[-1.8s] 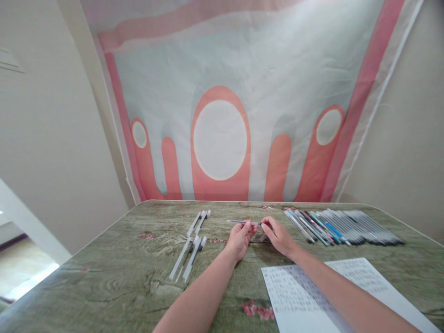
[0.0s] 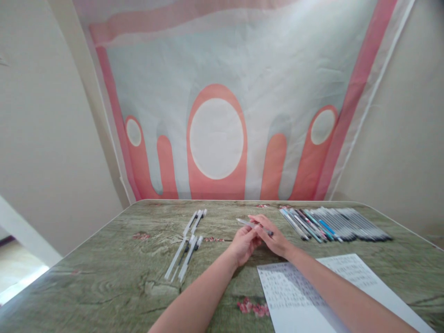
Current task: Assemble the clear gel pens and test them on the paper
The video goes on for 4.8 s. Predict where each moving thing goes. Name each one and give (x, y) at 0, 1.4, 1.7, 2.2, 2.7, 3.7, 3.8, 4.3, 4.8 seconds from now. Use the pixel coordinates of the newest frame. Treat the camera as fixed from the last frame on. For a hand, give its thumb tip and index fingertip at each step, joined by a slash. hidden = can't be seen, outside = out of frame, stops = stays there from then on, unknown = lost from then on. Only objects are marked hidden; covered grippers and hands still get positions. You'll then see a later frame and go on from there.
clear gel pen with black end: (255, 227) (377, 272) (374, 272) (372, 273) (373, 274) (373, 274) (374, 274) stops
white paper with handwriting: (330, 297) (345, 303) (341, 301) stops
left hand: (257, 226)/(261, 227) (300, 307)/(302, 261) unknown
right hand: (258, 230)/(250, 219) (346, 268)/(353, 277) (347, 269)/(354, 278) stops

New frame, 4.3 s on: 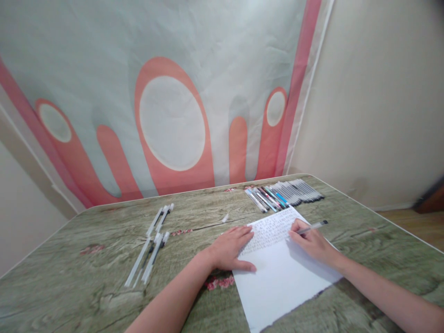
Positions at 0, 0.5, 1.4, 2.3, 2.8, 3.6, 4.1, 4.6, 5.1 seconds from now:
clear gel pen with black end: (308, 229) (310, 228) (310, 229) (241, 203) (242, 204) (241, 205) stops
right hand: (292, 233)/(295, 238) (293, 231)/(297, 236) (293, 231)/(298, 236) (235, 203)/(236, 204) (237, 205)/(238, 207) stops

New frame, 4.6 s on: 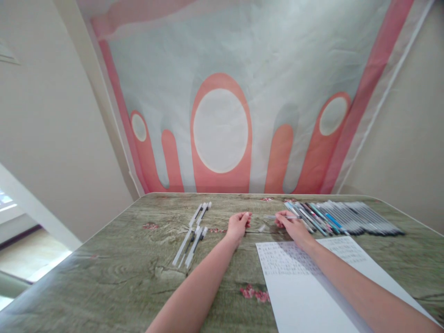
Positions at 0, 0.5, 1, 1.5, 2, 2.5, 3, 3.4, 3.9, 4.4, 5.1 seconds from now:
clear gel pen with black end: (282, 217) (281, 217) (279, 216) (277, 216) (274, 217) stops

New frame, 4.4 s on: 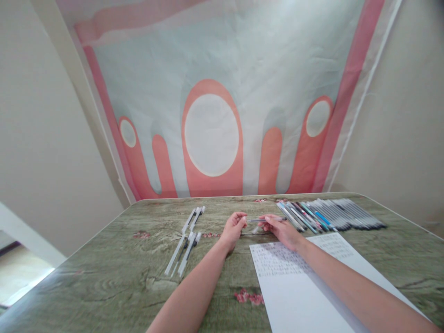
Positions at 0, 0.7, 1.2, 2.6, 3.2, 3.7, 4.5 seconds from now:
clear gel pen with black end: (266, 220) (267, 221) (273, 216) (270, 219) (269, 217) (253, 220) (280, 212)
translucent pen cap: (255, 229) (255, 229) hidden (250, 224) (251, 221) (236, 213) hidden
left hand: (247, 218)/(247, 217) (248, 219)/(248, 218) (258, 234)/(255, 228) (253, 225)/(252, 225) (253, 223)/(251, 223) (238, 214)/(236, 211) (241, 218)/(237, 212)
right hand: (268, 219)/(262, 219) (268, 220)/(261, 220) (274, 214)/(273, 214) (272, 214)/(271, 219) (272, 214)/(269, 218) (265, 226)/(263, 224) (291, 220)/(288, 221)

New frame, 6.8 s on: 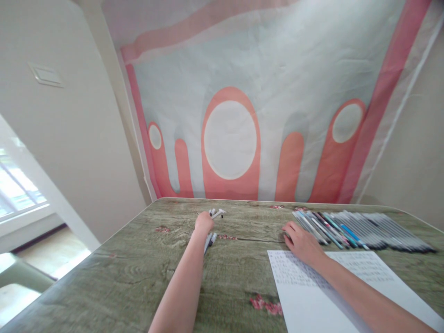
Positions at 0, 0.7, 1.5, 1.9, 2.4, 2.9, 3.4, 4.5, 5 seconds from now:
clear gel pen barrel: (216, 215) (275, 219) (250, 218) (251, 218) (251, 218) (275, 233) (269, 227) (280, 237) (289, 238)
thin black ink refill: hidden (279, 223) (276, 232) (276, 232) (276, 232) (283, 236) hidden hidden hidden
small black pen end plug: (222, 217) (222, 217) (222, 217) (222, 217) (222, 217) (222, 217) (222, 217) (222, 217) (270, 218)
left hand: (211, 222)/(211, 221) (276, 232)/(276, 233) (256, 218)/(256, 221) (257, 219)/(257, 221) (257, 219)/(257, 221) (286, 241)/(288, 239) (275, 228)/(277, 230) (222, 218)/(224, 216) (267, 217)/(267, 216)
right hand: (289, 235)/(284, 232) (282, 230)/(278, 232) (280, 235)/(277, 239) (279, 234)/(276, 240) (279, 234)/(276, 239) (293, 220)/(282, 223) (291, 220)/(282, 222) (290, 224)/(285, 223) (282, 227)/(276, 226)

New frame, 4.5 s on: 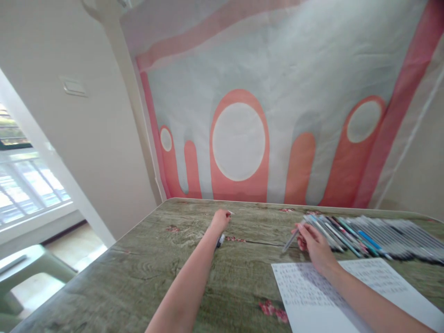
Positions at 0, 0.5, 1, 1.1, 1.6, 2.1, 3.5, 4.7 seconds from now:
clear gel pen barrel: (291, 240) (298, 242) (295, 243) (295, 243) (295, 244) (296, 246) stops
small black pen end plug: (230, 218) (279, 221) (279, 224) (279, 224) (279, 226) stops
left hand: (230, 219)/(232, 217) (276, 220)/(276, 219) (278, 226)/(280, 224) (278, 226)/(280, 224) (278, 227)/(280, 225) (278, 227)/(280, 225) (278, 225)/(281, 225) (277, 224)/(279, 231)
right hand: (301, 227)/(295, 226) (293, 231)/(285, 229) (288, 235)/(281, 234) (288, 236)/(281, 234) (288, 236)/(283, 239) (288, 236)/(286, 242) stops

